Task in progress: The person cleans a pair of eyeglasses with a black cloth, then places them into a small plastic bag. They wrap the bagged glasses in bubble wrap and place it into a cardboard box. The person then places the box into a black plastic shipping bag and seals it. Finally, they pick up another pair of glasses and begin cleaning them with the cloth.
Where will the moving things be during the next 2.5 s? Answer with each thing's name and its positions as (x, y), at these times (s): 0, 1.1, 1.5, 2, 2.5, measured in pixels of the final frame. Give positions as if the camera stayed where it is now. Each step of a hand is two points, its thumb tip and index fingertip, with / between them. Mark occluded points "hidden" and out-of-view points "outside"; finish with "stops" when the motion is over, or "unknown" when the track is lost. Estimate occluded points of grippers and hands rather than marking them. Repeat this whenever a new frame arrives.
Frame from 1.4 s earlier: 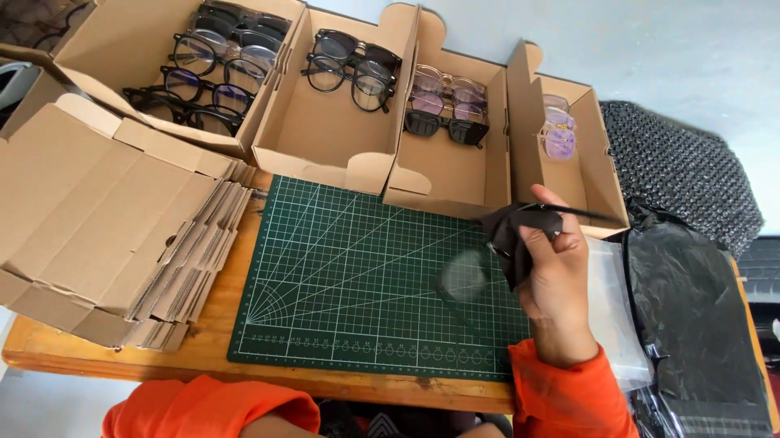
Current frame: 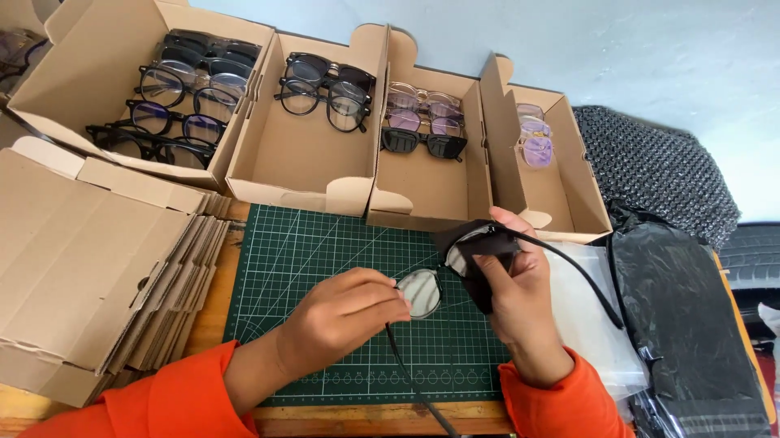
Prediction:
black-framed round eyeglasses: (441, 268) (448, 265) (425, 226) (443, 251) (436, 253)
black cleaning cloth: (480, 258) (478, 259) (456, 274) (425, 288) (432, 287)
left hand: (408, 313)/(404, 311) (396, 316)/(403, 307) (381, 296)/(390, 291) (413, 323)/(413, 323) (415, 323)/(416, 324)
right hand: (479, 248)/(494, 214) (465, 261)/(468, 238) (457, 294)/(446, 242) (428, 276)/(418, 256) (432, 280)/(425, 258)

